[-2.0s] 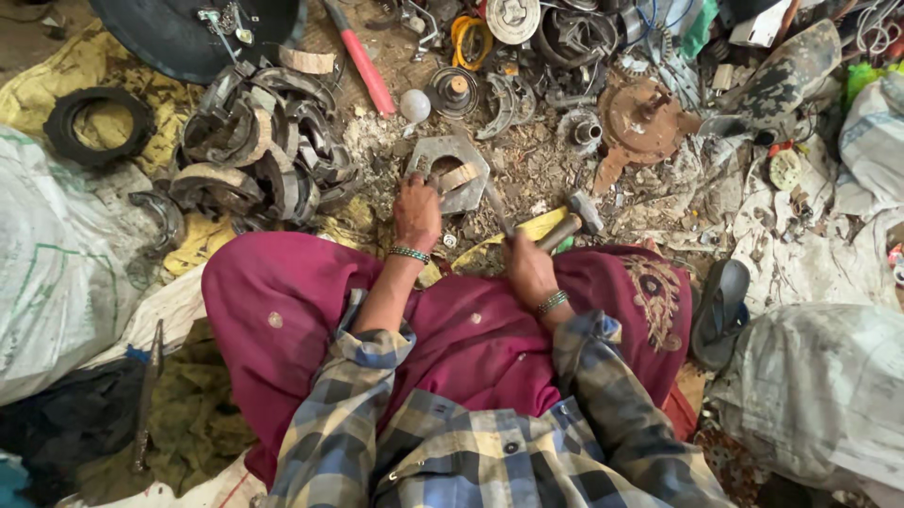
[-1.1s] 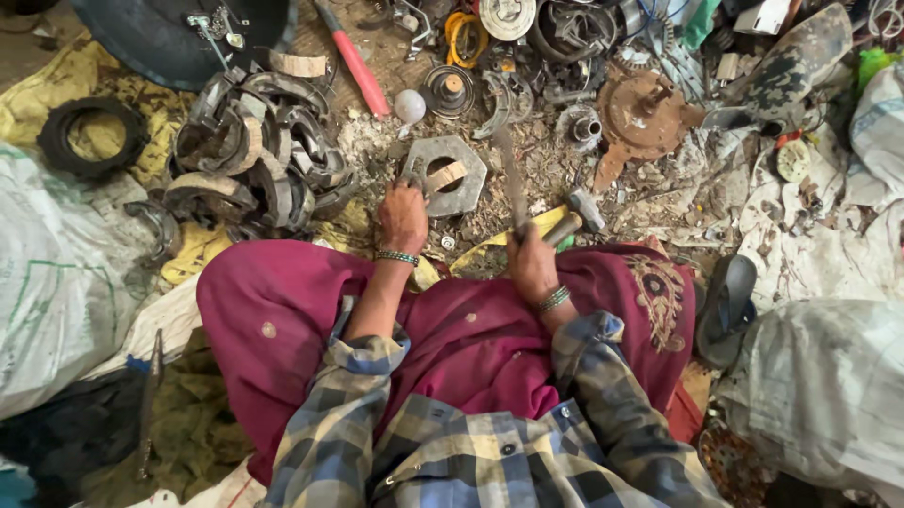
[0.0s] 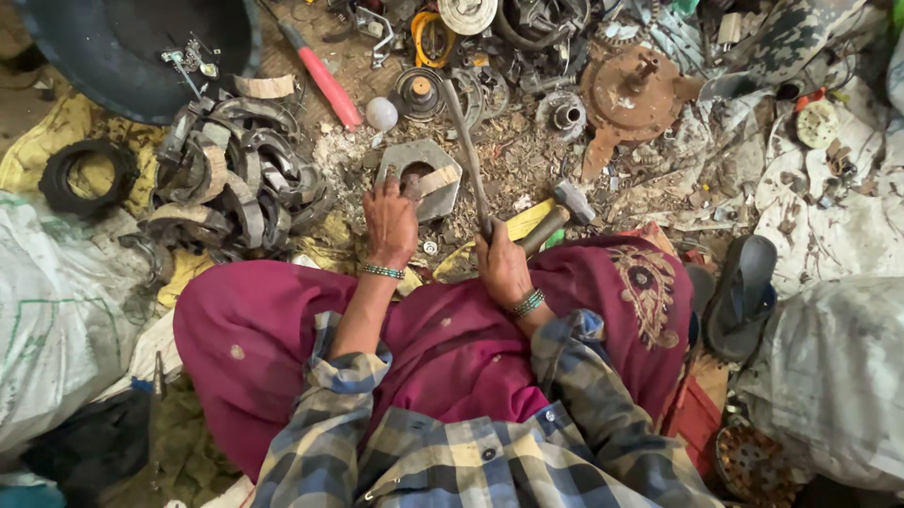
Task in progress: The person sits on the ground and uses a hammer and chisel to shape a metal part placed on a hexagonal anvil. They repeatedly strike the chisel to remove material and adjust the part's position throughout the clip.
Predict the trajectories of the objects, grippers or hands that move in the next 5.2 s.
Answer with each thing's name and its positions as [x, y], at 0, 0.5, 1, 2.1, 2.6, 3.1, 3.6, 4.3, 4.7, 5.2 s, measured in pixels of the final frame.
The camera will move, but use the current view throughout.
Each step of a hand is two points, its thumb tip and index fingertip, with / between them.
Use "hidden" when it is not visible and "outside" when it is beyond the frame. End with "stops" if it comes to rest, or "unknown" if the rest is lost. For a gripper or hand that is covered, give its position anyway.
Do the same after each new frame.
long curved machete: [469, 162] [486, 158] [496, 152] [497, 185] [497, 185] [497, 185] [497, 185] [497, 185] [497, 185] [516, 185]
curved brake shoe with tan lining: [435, 179] [444, 180] [437, 185] [434, 198] [448, 184] [436, 158] [423, 131] [356, 140] [370, 157] [379, 159]
left hand: [411, 196]/[412, 183] [423, 192]/[423, 175] [430, 213]/[417, 189] [405, 224]/[408, 205] [429, 203]/[440, 179] [443, 189]/[460, 173] [397, 132]/[394, 108] [369, 147]/[346, 130] [353, 138]/[352, 158] [357, 137]/[359, 161]
right hand: [480, 241]/[491, 227] [484, 240]/[495, 233] [488, 224]/[498, 226] [480, 253]/[488, 243] [485, 263]/[493, 256] [474, 249]/[492, 226] [476, 242]/[501, 212] [474, 244]/[502, 214] [475, 248]/[500, 218] [504, 229]/[503, 240]

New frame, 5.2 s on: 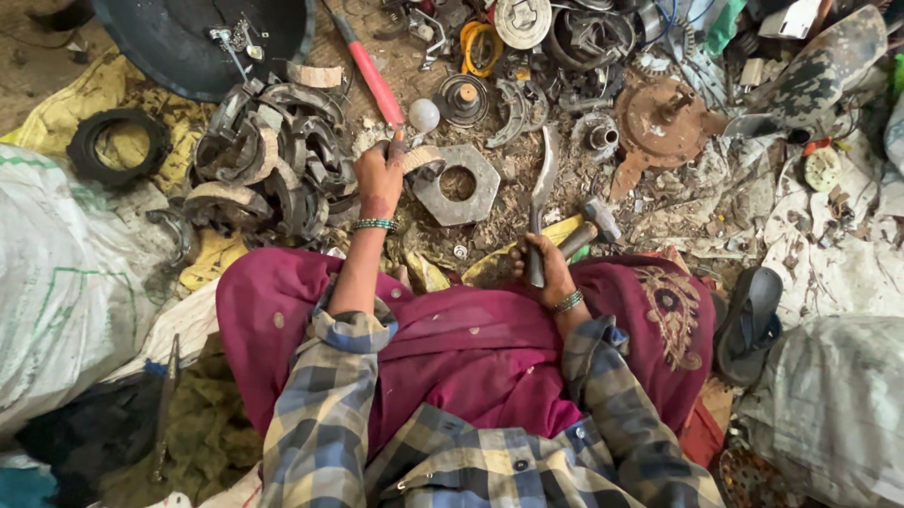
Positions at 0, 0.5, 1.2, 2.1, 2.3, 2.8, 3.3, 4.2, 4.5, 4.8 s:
long curved machete: [541, 198] [540, 174] [462, 187] [573, 170] [466, 181] [473, 181] [461, 176] [694, 199] [489, 183] [666, 211]
curved brake shoe with tan lining: [417, 158] [423, 154] [431, 162] stops
right hand: [529, 239]/[527, 249] [516, 249]/[519, 250] [471, 269]/[481, 260] [488, 252]/[496, 247] [468, 255]/[484, 251] [471, 252]/[485, 248] [468, 249]/[481, 245] [517, 254]/[517, 249] [491, 256]/[496, 257] [513, 253]/[515, 249]

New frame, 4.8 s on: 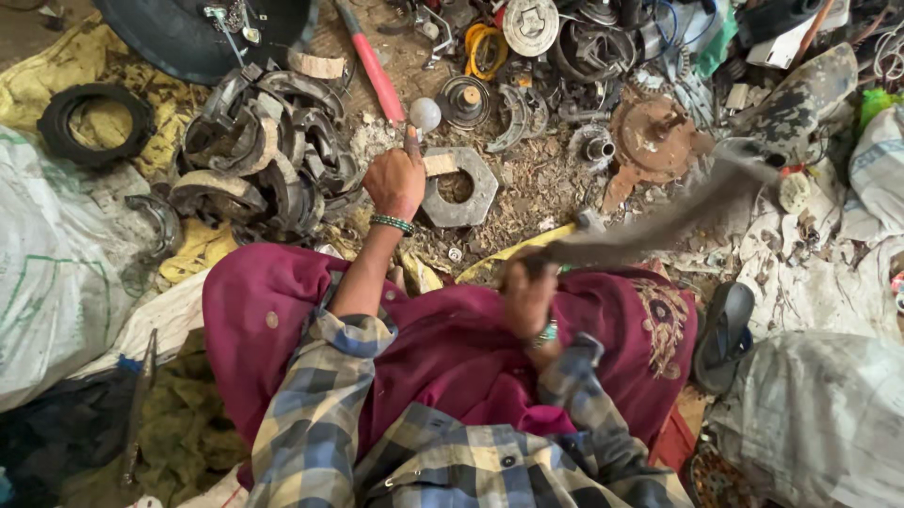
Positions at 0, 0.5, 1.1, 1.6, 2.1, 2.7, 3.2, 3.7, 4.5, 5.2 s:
long curved machete: [657, 230] [682, 200] [673, 207] [692, 204] [589, 145] [660, 206] [568, 158] [509, 154] [653, 236] [462, 180]
right hand: [510, 262]/[512, 258] [525, 259]/[521, 258] [514, 258]/[514, 257] [518, 262]/[519, 256] [508, 262]/[509, 260] [509, 266]/[509, 261] [502, 260]/[507, 259] [491, 263]/[497, 262] [502, 255]/[511, 245] [473, 256]/[482, 250]

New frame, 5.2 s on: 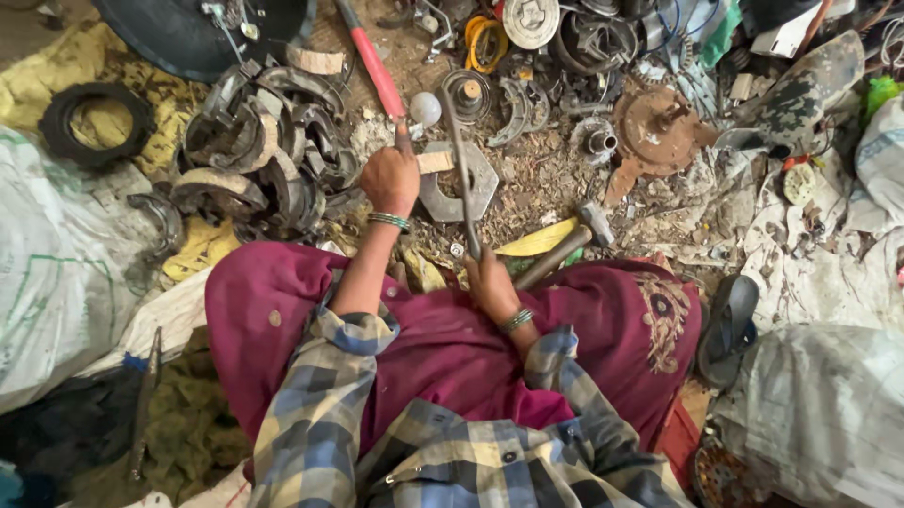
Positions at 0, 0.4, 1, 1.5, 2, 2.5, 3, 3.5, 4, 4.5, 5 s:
long curved machete: [462, 176] [677, 192] [705, 257] [723, 220] [585, 135] [481, 151] [469, 164] [465, 178] [459, 183] [566, 195] [714, 289]
right hand: [474, 253]/[482, 247] [519, 255]/[516, 248] [516, 253]/[509, 248] [532, 257]/[529, 252] [525, 246]/[519, 249] [477, 263]/[480, 267] [466, 254]/[477, 248] [461, 254]/[471, 251] [458, 253]/[471, 252] [489, 249]/[492, 240] [534, 258]/[550, 242]

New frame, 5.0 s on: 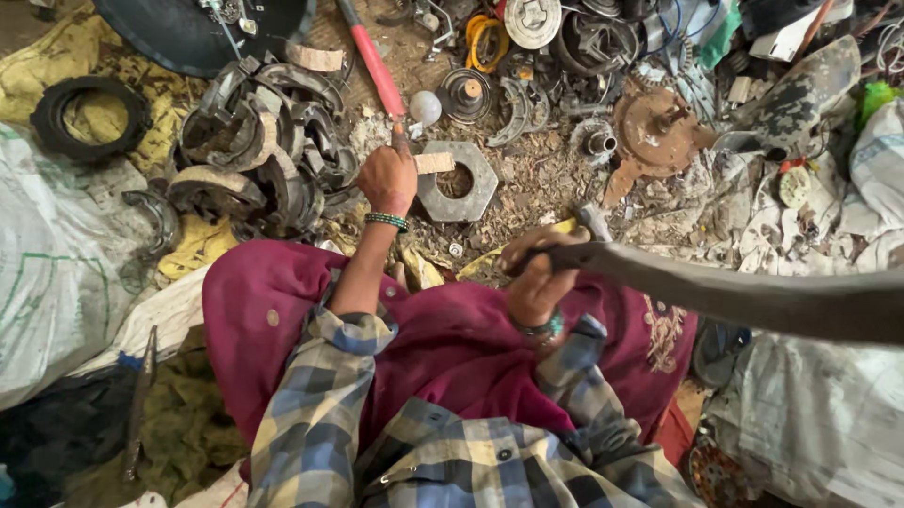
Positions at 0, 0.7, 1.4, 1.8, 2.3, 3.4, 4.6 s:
long curved machete: [713, 291] [469, 193] [462, 176] [621, 215] [683, 182] [713, 208] [650, 190]
left hand: [401, 132]/[396, 166] [391, 130]/[391, 164] [398, 128]/[392, 156] [399, 129]/[396, 165] [384, 121]/[386, 161] stops
right hand: [534, 257]/[550, 241] [465, 254]/[477, 238] [460, 247]/[472, 237] [494, 245]/[493, 244] [520, 259]/[518, 248] [519, 259]/[516, 249] [510, 247]/[504, 236]

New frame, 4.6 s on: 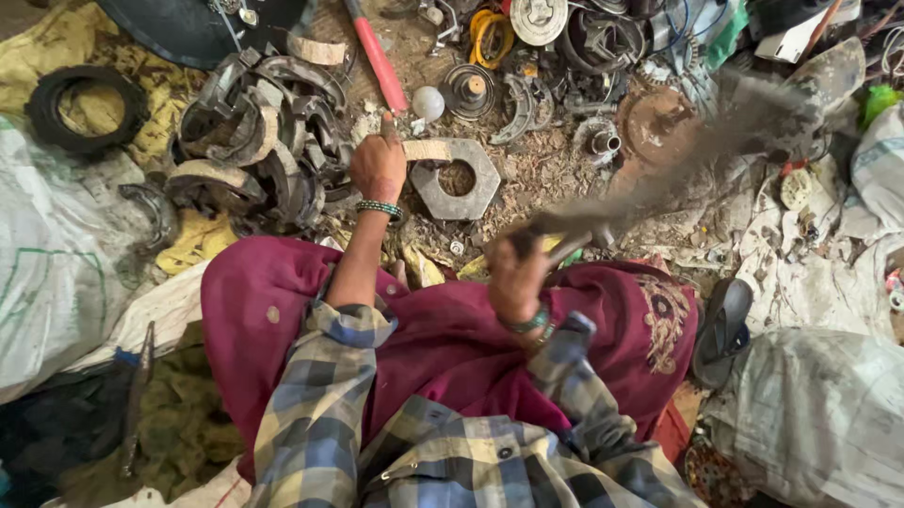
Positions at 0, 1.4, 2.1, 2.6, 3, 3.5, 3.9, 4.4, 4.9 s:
long curved machete: [650, 190] [460, 152] [528, 137] [505, 133] [459, 164] [450, 167] [701, 206] [679, 152] [557, 130]
right hand: [509, 246]/[503, 234] [464, 241]/[466, 250] [499, 239]/[498, 239] [489, 243]/[488, 246] [456, 245]/[462, 247] [456, 249]/[469, 225] [516, 256]/[513, 244] [521, 254]/[518, 238] [510, 237]/[503, 244]

